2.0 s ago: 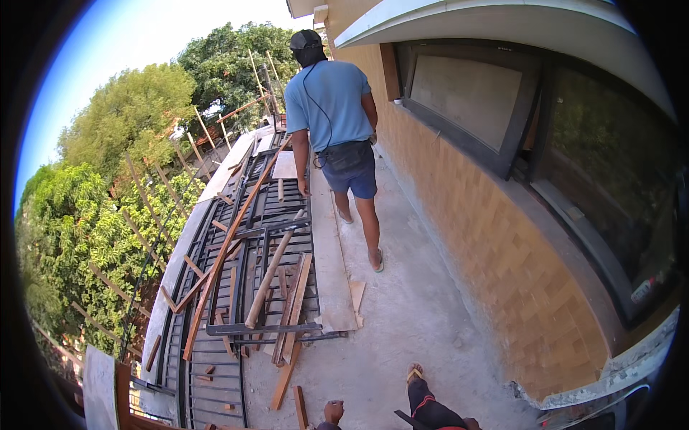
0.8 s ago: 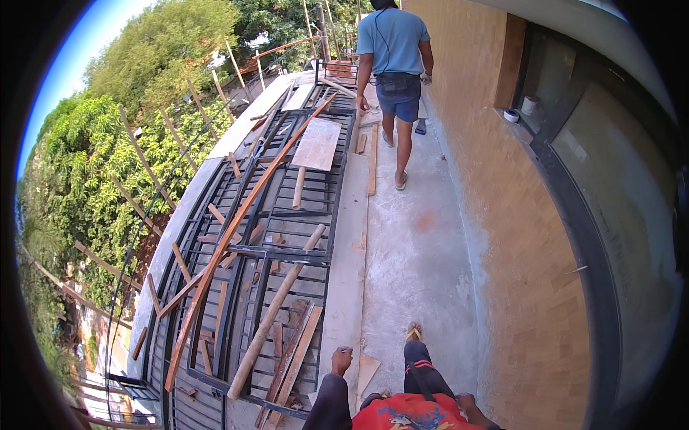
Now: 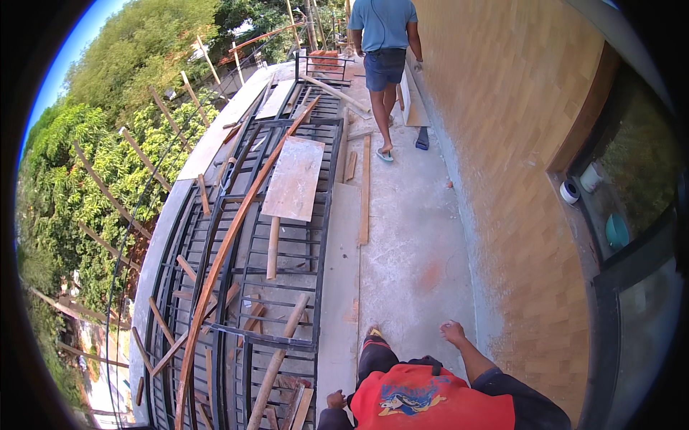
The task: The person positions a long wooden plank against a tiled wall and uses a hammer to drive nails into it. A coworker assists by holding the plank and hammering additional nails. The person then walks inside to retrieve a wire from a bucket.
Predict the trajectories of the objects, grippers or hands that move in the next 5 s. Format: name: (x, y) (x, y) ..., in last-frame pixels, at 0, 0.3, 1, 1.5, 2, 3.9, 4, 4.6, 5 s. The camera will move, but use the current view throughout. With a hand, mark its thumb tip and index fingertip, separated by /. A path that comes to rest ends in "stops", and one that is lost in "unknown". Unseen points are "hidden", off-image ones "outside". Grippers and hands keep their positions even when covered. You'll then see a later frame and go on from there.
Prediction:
left hand: (343, 391)/(343, 388) (322, 300)/(323, 302) (361, 248)/(360, 252) (366, 174)/(367, 179) (369, 156)/(371, 161) (357, 88)/(358, 91) (356, 87)/(357, 90) (357, 77)/(358, 80) (362, 65)/(361, 68)
right hand: (441, 327)/(440, 327) (446, 331)/(446, 333) (444, 209)/(446, 210) (447, 209)/(448, 211) (440, 123)/(443, 123) (453, 31)/(458, 27) (452, 30)/(459, 26) (451, 34)/(454, 30) (436, 34)/(438, 30)

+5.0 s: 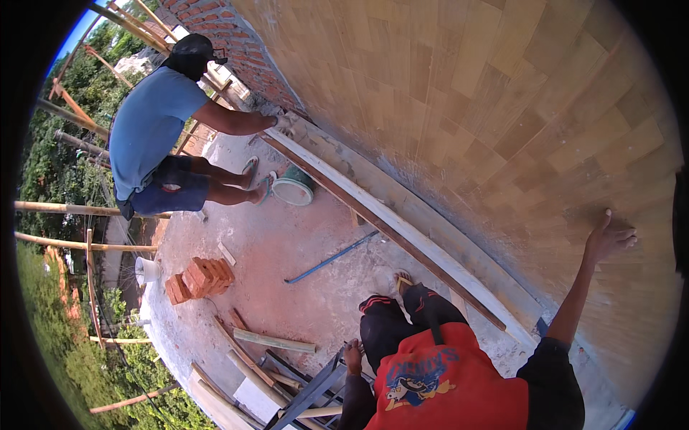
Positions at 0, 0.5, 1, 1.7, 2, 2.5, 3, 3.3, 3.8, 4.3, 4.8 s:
long L-shaped wooden plank: (403, 215) (403, 215) (378, 230) (371, 229) (374, 225) (372, 215) (371, 213) (375, 212) (386, 220) (419, 238) (419, 238)
left hand: (356, 339)/(358, 338) (345, 308)/(345, 309) (422, 267)/(422, 269) (428, 257)/(428, 260) (430, 253)/(430, 258) (430, 258)/(430, 261) (428, 256)/(427, 256) (429, 256)/(427, 258) (427, 257)/(427, 259) (389, 271)/(390, 271) (297, 282)/(295, 282)
right hand: (607, 210)/(634, 231) (484, 244)/(487, 248) (432, 240)/(437, 242) (431, 244)/(434, 247) (433, 242)/(436, 244) (433, 246)/(436, 248) (432, 244)/(436, 245) (432, 244)/(435, 245) (432, 244)/(435, 246) (428, 270)/(432, 270) (406, 362)/(415, 358)

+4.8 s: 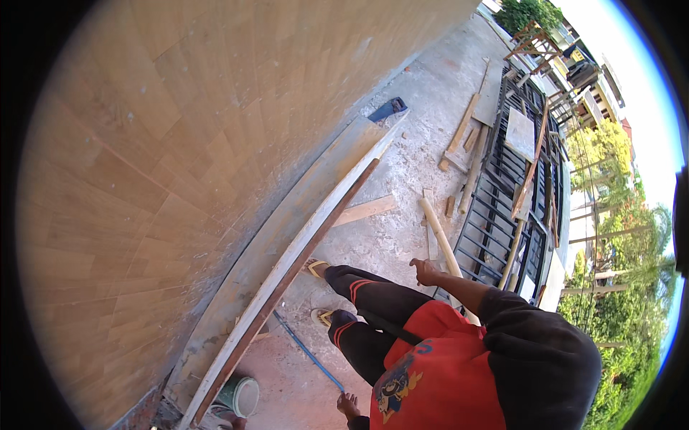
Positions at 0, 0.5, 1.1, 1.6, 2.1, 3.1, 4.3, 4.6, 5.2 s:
long L-shaped wooden plank: (278, 258) (278, 258) (278, 258) (278, 258) (278, 258) (278, 258) (258, 284) (261, 283) (270, 289)
short wooden block: (450, 206) (450, 206) (450, 206) (450, 206) (450, 206) (406, 174) (226, 250) (217, 248) (267, 255)
left hand: (339, 392)/(340, 392) (262, 348)/(261, 346) (293, 399)/(285, 392) (338, 355)/(322, 350) (395, 279)/(378, 276) (418, 275)/(404, 288) (281, 265)/(280, 261) (271, 271)/(279, 278) (288, 284)/(296, 282)
right hand: (417, 277)/(412, 267) (418, 289)/(410, 282) (405, 293)/(403, 289) (431, 255)/(431, 256) (440, 226)/(449, 228) (417, 179)/(412, 177) (242, 245)/(228, 239) (238, 246)/(228, 241) (271, 250)/(261, 245)

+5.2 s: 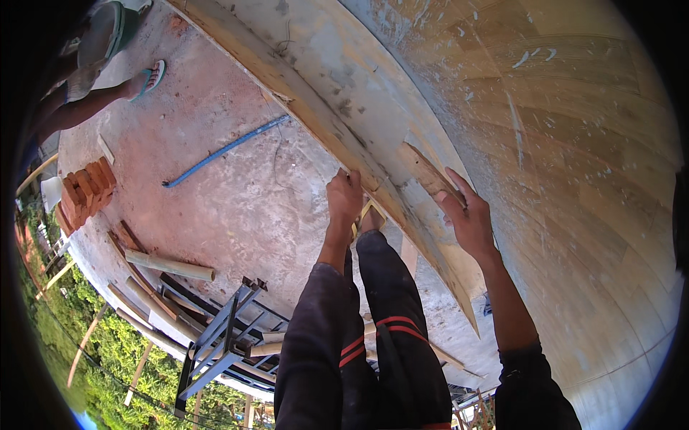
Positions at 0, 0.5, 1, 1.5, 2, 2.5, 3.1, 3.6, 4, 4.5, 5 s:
long L-shaped wooden plank: (344, 118) (343, 119) (348, 124) (353, 125) (350, 120) (330, 122) (306, 135) (294, 152) (285, 165) (292, 159) (296, 162)
short wooden block: (434, 174) (471, 126) (494, 131) (438, 167) (382, 215) (400, 203) (428, 250) (421, 307) (417, 327) (402, 330) (407, 322)
left hand: (356, 168)/(353, 178) (355, 170)/(351, 182) (355, 170)/(357, 175) (349, 174)/(358, 172) (348, 174)/(355, 174) (349, 183)/(350, 179) (348, 217)/(335, 218) (327, 233)/(315, 231) (331, 268)/(322, 252) (323, 260)/(323, 254) (329, 266)/(329, 263)
right hand: (445, 192)/(453, 168) (471, 181)/(480, 155) (461, 191)/(476, 164) (422, 211)/(437, 182) (402, 225)/(421, 198) (406, 238)/(413, 217) (424, 278)/(438, 260) (420, 334)/(431, 320) (415, 351)/(424, 339) (400, 353)/(411, 340) (403, 347)/(422, 332)

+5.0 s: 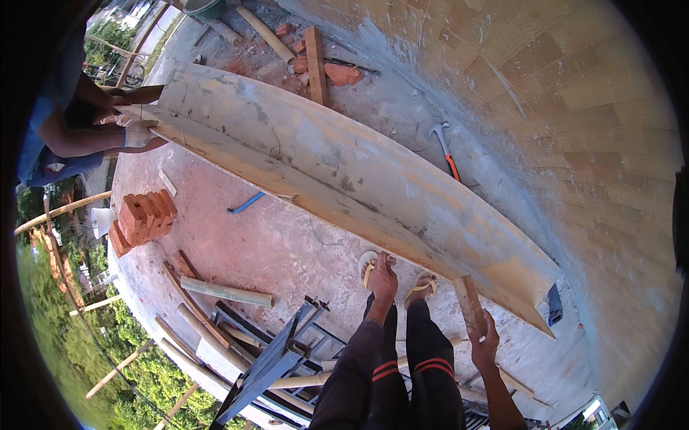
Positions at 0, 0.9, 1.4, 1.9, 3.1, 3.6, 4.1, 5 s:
long L-shaped wooden plank: (347, 196) (354, 193) (353, 194) (344, 192) (376, 155) (374, 154) (375, 155) (324, 117)
short wooden block: (470, 305) (507, 184) (503, 193) hidden hidden hidden hidden hidden
claw hammer with orange handle: (447, 153) (447, 153) (447, 150) (450, 169) (478, 189) (480, 192) (484, 185) (432, 188)
left hand: (387, 260)/(387, 258) (374, 255)/(373, 269) (379, 257)/(377, 274) (388, 254)/(382, 246) (380, 183)/(381, 195) (381, 183)/(385, 195) (377, 183)/(386, 189) (314, 234)/(319, 233)
right hand: (470, 329)/(486, 311) (485, 187)/(493, 176) (454, 169)/(460, 161) (464, 187)/(465, 191) (482, 218)/(486, 202) (475, 221)/(483, 205) (477, 216)/(483, 202) (432, 222)/(437, 211)

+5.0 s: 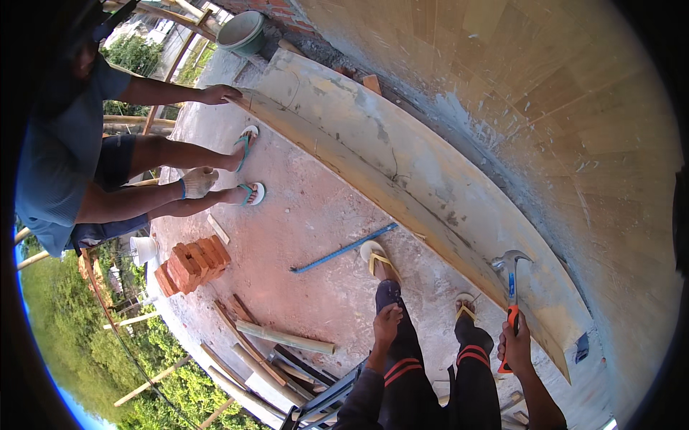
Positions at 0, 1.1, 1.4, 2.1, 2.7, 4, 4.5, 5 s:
long L-shaped wooden plank: (404, 188) (361, 156) (360, 159) (350, 147) (348, 145) (333, 116) stops
claw hammer with orange handle: (512, 305) (415, 157) (376, 189) (430, 144) (421, 156) (402, 239) (292, 186) (280, 78)
left hand: (395, 308)/(397, 305) (314, 148)/(319, 161) (308, 152)/(314, 164) (307, 150)/(315, 170) (312, 149)/(319, 167) (363, 163)/(375, 151) (306, 157)/(307, 154) (276, 135)/(279, 125)
right hand: (506, 325)/(509, 312) (362, 161)/(378, 147) (353, 187)/(363, 177) (375, 140)/(386, 132) (373, 147)/(386, 139) (398, 246)/(400, 248) (273, 187)/(290, 185) (367, 361)/(374, 363)

